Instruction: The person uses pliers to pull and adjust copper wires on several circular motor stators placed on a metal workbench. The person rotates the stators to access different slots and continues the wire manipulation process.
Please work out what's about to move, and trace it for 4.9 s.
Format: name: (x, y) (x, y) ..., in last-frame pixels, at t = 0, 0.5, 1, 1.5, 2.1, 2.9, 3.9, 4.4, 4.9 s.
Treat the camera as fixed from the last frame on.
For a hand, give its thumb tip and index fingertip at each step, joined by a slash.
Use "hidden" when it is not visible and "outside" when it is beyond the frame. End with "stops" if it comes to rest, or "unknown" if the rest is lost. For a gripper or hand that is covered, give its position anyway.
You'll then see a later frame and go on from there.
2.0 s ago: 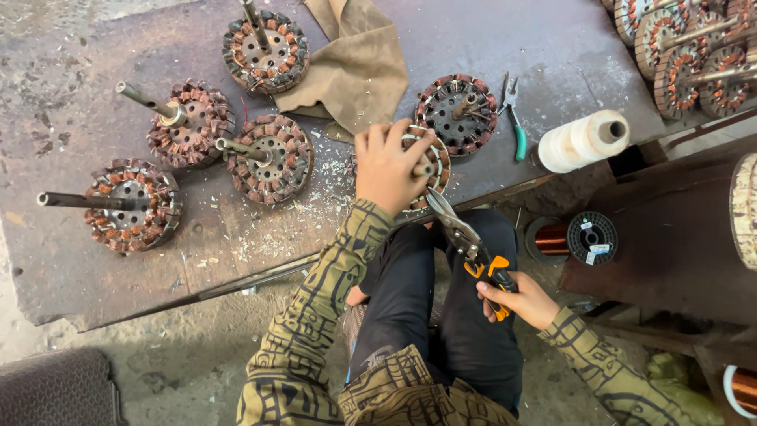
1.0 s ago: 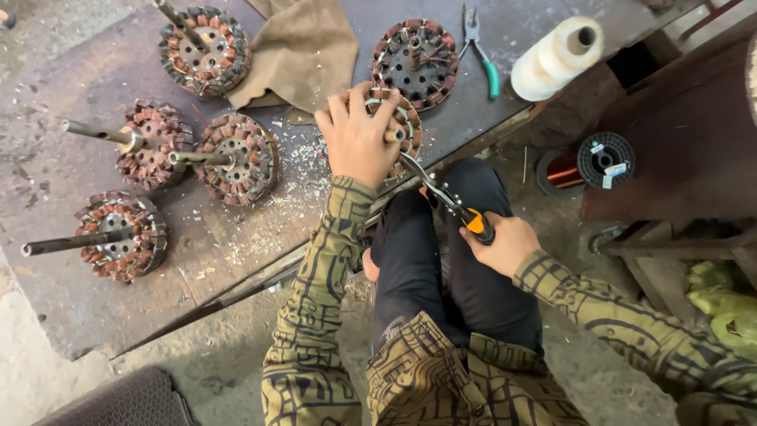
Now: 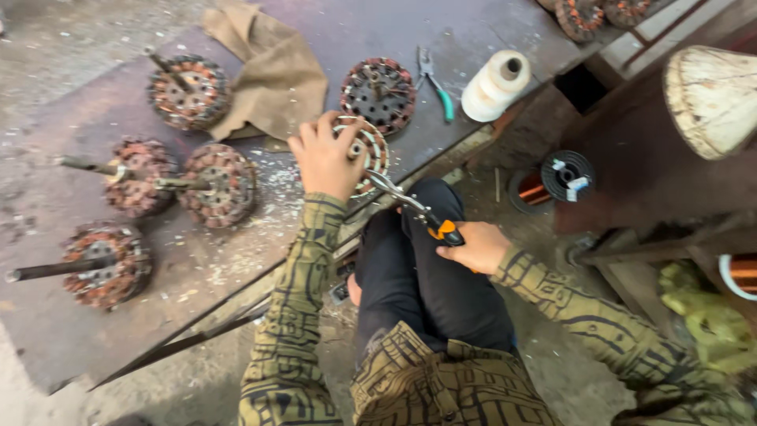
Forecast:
right hand: (442, 250)/(449, 235) (438, 241)/(447, 237) (435, 246)/(442, 232) (431, 238)/(437, 238) (423, 254)/(434, 226) (435, 252)/(442, 230) (436, 235)/(438, 218) (424, 240)/(430, 227) (430, 248)/(429, 231)

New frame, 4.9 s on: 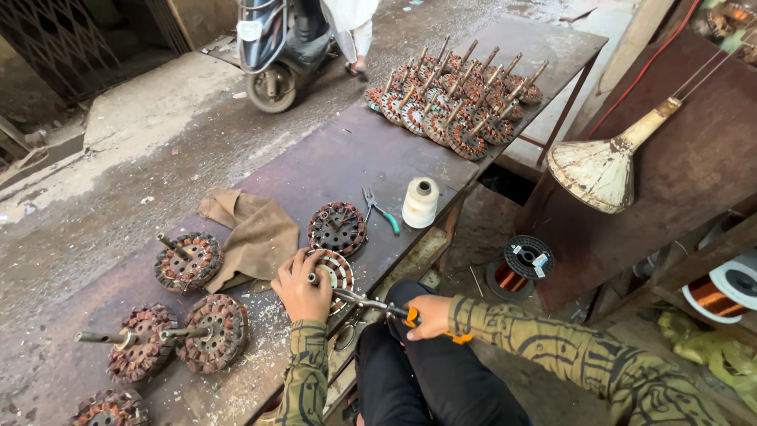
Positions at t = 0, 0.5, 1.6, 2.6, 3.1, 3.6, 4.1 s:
metal snips with orange and black handles: (392, 310) (392, 315) (388, 308) (377, 336) (383, 332) stops
left hand: (320, 270)/(320, 252) (320, 269)/(321, 253) (402, 333)/(402, 322) (370, 346)/(387, 336) (386, 340)/(402, 330) (313, 329)/(281, 320) (319, 276)/(314, 272)
right hand: (409, 339)/(405, 325) (409, 346)/(401, 325) (401, 324)/(424, 316) (407, 373)/(402, 355) (413, 380)/(403, 372) (421, 367)/(414, 367) (416, 365)/(418, 355)

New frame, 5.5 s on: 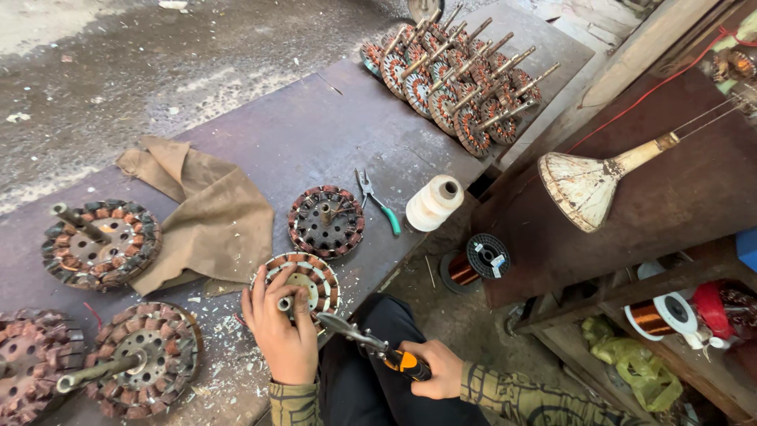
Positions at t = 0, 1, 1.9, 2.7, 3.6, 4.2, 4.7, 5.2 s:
metal snips with orange and black handles: (378, 348) (440, 338) (450, 328) (395, 344) (396, 337) (399, 327) (402, 342) (392, 340)
left hand: (302, 289)/(294, 289) (293, 290)/(285, 291) (297, 293)/(286, 290) (313, 313)/(303, 299) (324, 312)/(315, 302) (325, 307)/(314, 300) (324, 305)/(316, 300) (328, 309)/(318, 306)
right hand: (412, 384)/(402, 360) (461, 345)/(473, 340) (455, 391)/(446, 344) (437, 382)/(408, 365) (438, 366)/(428, 357) (441, 360)/(437, 354) (436, 381)/(435, 375) (424, 363)/(425, 354)

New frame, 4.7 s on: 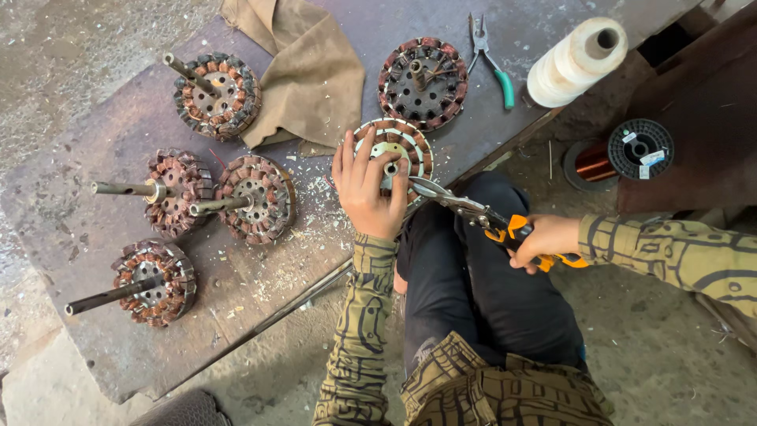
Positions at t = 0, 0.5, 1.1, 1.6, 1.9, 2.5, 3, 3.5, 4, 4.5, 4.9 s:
metal snips with orange and black handles: (487, 219) (477, 215) (468, 231) (496, 233) (480, 234) (474, 230) (471, 226) (473, 228) (473, 229) (460, 225) (463, 222)
left hand: (401, 160)/(393, 153) (406, 165)/(394, 160) (400, 165)/(396, 158) (399, 164)/(394, 156) (401, 166)/(393, 161) (410, 168)/(401, 158) (411, 171)/(405, 168) (404, 170)/(396, 164) (407, 168)/(399, 165) stops
right hand: (515, 263)/(516, 258) (506, 244)/(511, 236) (501, 255)/(506, 243) (526, 272)/(515, 256) (510, 273)/(503, 264) (492, 264)/(502, 259) (494, 252)/(501, 244) (500, 268)/(504, 266) (495, 264)/(491, 250) (490, 255)/(491, 242) (490, 251)/(492, 238)

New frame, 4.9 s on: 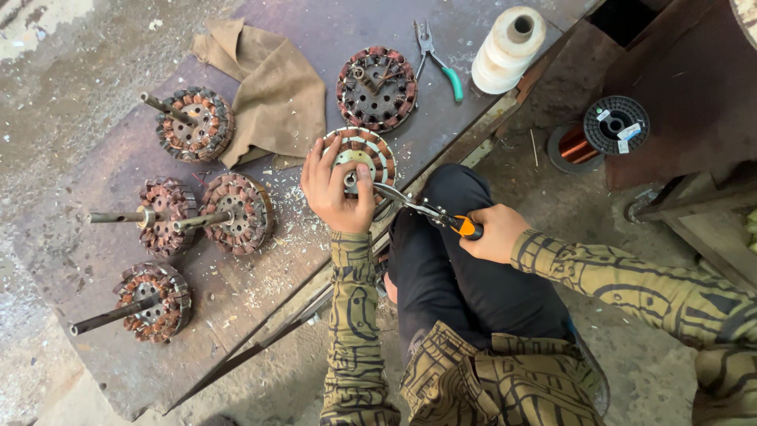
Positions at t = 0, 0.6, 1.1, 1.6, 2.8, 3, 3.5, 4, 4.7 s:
copper-wound stator with white insulation: (356, 166) (366, 169) (359, 170) (362, 171) (363, 160) (363, 161) (363, 165) (351, 173) (373, 158)
metal snips with orange and black handles: (435, 214) (429, 217) (462, 212) (462, 209) (458, 203) (458, 202) (452, 199) (448, 182) (450, 191)
left hand: (362, 166)/(357, 162) (365, 162)/(361, 163) (361, 160)/(356, 164) (370, 159)/(363, 162) (368, 151)/(359, 153) (367, 154)/(358, 156) (366, 145)/(358, 144) (332, 175)/(335, 138) (340, 103)/(345, 120)
right hand: (463, 239)/(465, 226) (460, 246)/(464, 229) (486, 245)/(489, 245) (491, 243)/(496, 244) (483, 228)/(488, 214) (476, 223)/(483, 208) (459, 226)/(477, 192) (471, 215)/(480, 192) (474, 208)/(491, 200)

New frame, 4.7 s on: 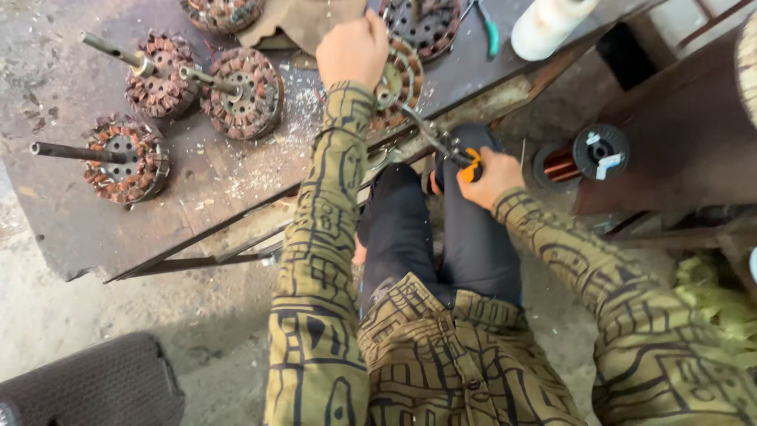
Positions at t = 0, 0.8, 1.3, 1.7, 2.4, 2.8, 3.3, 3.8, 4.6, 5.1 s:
copper-wound stator with white insulation: (386, 80) (387, 68) (387, 78) (388, 75) (398, 92) (398, 90) (403, 84) (414, 101) (404, 82) (405, 84)
metal snips with orange and black handles: (445, 143) (443, 135) (445, 145) (464, 150) (454, 151) (452, 151) (453, 133) (460, 148) (475, 142) (462, 142)
left hand: (374, 7)/(369, 33) outside/(377, 21) (396, 7)/(383, 34) (400, 6)/(387, 31) (424, 28)/(403, 50) (420, 30)/(401, 50) (425, 16)/(402, 38) (451, 38)/(428, 54) (435, 22)/(411, 41) (445, 28)/(421, 45)
right hand: (462, 164)/(480, 161) (461, 168)/(477, 157) (469, 187)/(470, 172) (480, 191)/(476, 183) (477, 186)/(482, 163) (472, 181)/(478, 163) (472, 157)/(483, 148) (483, 176)/(491, 163) (493, 181)/(496, 167) (485, 182)/(489, 167)

